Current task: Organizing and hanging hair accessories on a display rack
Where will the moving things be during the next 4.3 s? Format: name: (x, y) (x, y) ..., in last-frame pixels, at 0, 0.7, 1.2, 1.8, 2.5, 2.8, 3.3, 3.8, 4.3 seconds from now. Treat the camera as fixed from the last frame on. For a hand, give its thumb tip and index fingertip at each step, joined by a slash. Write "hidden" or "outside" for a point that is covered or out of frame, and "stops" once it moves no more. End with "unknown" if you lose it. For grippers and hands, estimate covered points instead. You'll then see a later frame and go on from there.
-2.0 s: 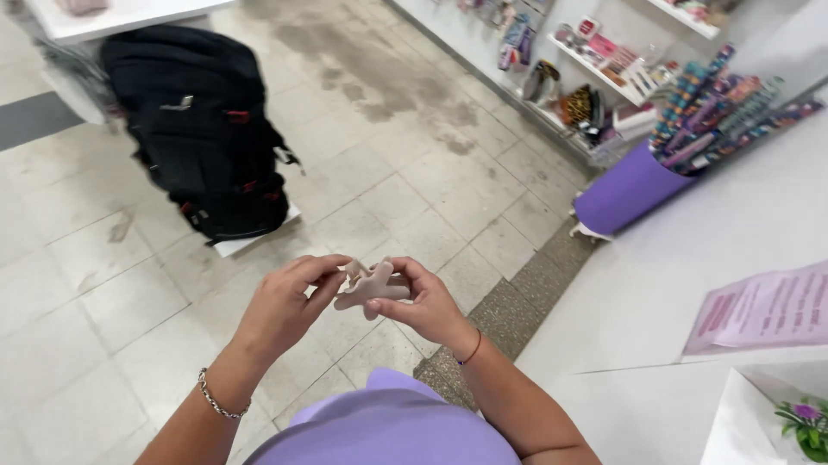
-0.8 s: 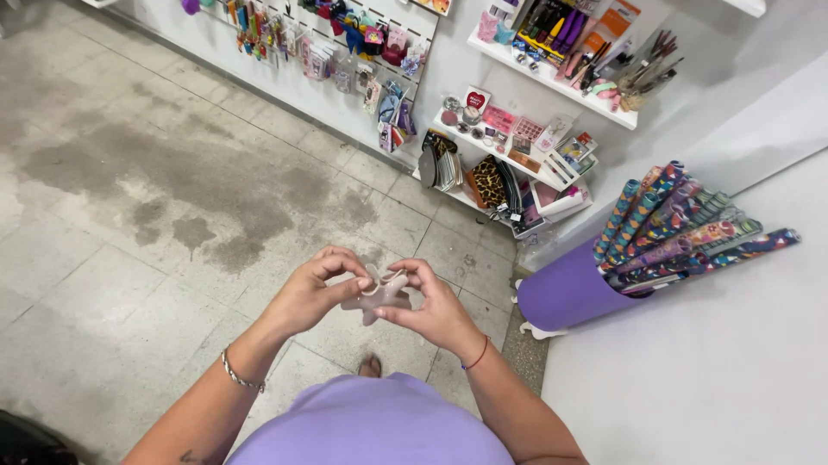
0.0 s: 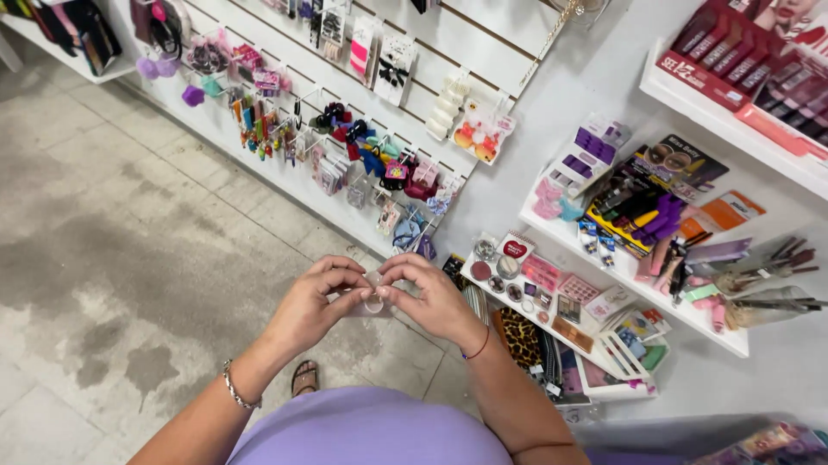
beige star-shaped hair claw clip: (371, 298) (444, 56) (449, 12) (446, 13) outside outside outside outside hidden
left hand: (365, 294)/(366, 288) (440, 52)/(443, 49) outside outside outside outside outside (445, 104)/(448, 101) (469, 326)/(482, 329)
right hand: (381, 291)/(381, 285) (448, 50)/(450, 56) outside/(460, 3) (460, 2)/(460, 11) outside outside outside (481, 43)/(474, 32) (470, 334)/(469, 317)

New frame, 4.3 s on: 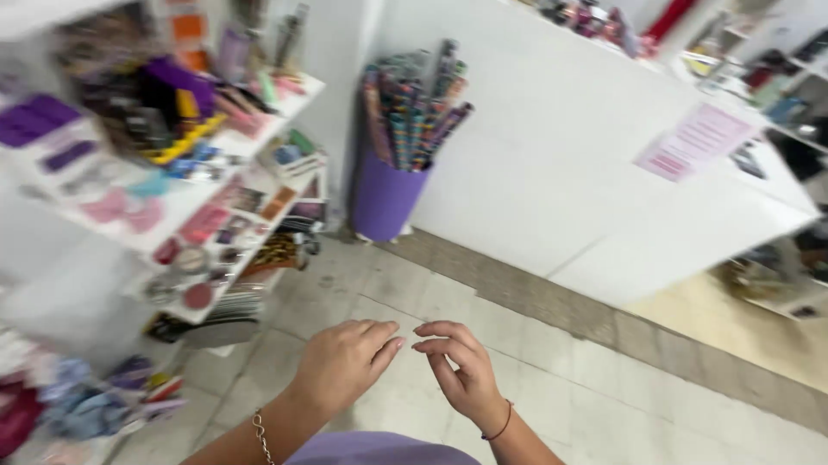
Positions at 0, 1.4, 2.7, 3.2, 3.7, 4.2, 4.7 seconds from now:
dark red star-shaped hair claw clip: hidden hidden (714, 100) (714, 100) (714, 100) (714, 100) (743, 97)
left hand: (399, 343)/(395, 328) outside outside (806, 156)/(794, 157) (764, 124)/(758, 123) (743, 122)/(738, 122) (776, 110)/(773, 109)
right hand: (434, 348)/(417, 349) outside outside outside (779, 115)/(780, 115) (716, 105)/(715, 102) (744, 96)/(741, 97)

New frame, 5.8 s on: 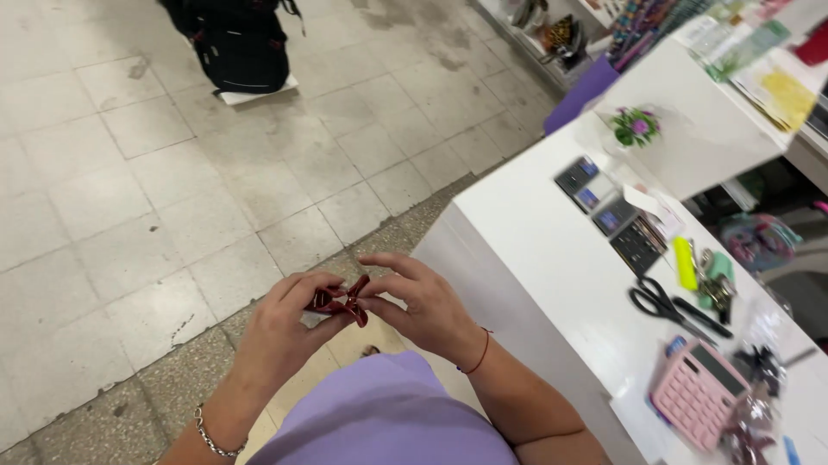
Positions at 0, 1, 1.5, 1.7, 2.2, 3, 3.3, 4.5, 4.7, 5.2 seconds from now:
dark red star-shaped hair claw clip: (340, 301) outside outside outside outside outside outside outside outside outside
left hand: (348, 315)/(341, 282) outside outside outside outside outside outside outside outside outside
right hand: (364, 300)/(361, 296) outside outside outside outside outside outside outside outside outside

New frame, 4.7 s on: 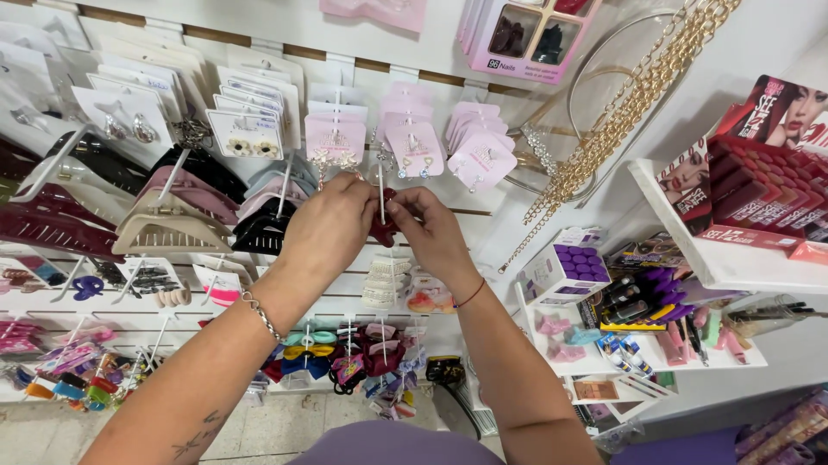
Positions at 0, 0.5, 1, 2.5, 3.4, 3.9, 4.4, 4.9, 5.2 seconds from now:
left hand: (372, 204)/(370, 198) (424, 349)/(430, 327) outside unknown
right hand: (393, 206)/(392, 205) (446, 315)/(446, 305) outside unknown

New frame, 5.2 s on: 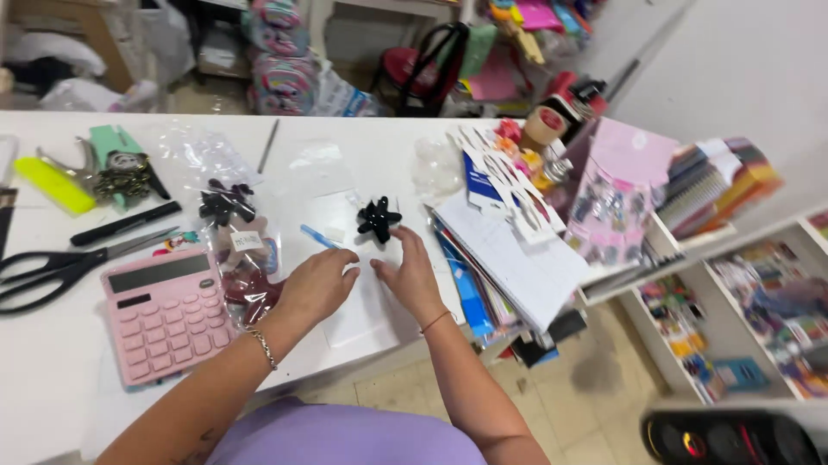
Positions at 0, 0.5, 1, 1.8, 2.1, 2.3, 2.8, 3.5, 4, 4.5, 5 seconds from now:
black star-shaped hair claw clip: (378, 218) (371, 223) outside hidden hidden hidden hidden hidden hidden hidden hidden
left hand: (354, 269)/(357, 258) (337, 301)/(334, 287) outside unknown
right hand: (373, 260)/(393, 228) (373, 247)/(383, 195) outside/(184, 460) unknown

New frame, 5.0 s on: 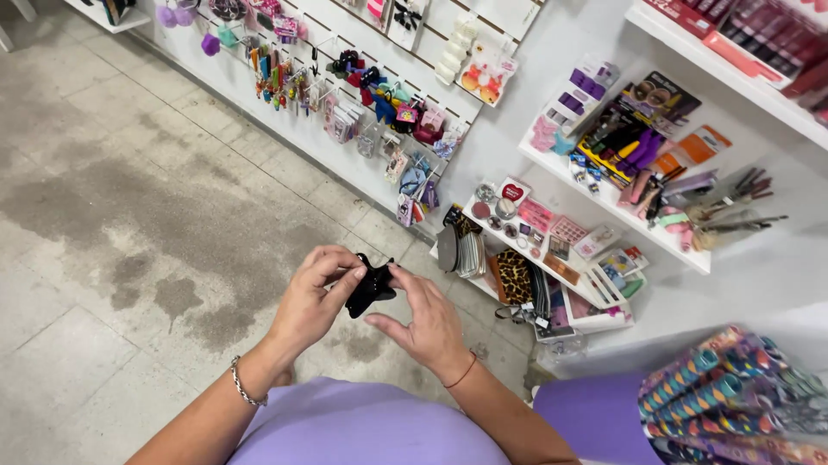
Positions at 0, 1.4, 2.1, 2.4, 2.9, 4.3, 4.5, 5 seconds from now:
black star-shaped hair claw clip: (370, 285) outside outside outside outside stops
left hand: (360, 271)/(362, 267) outside outside outside outside outside outside outside
right hand: (367, 319)/(390, 268) outside outside outside outside outside outside outside

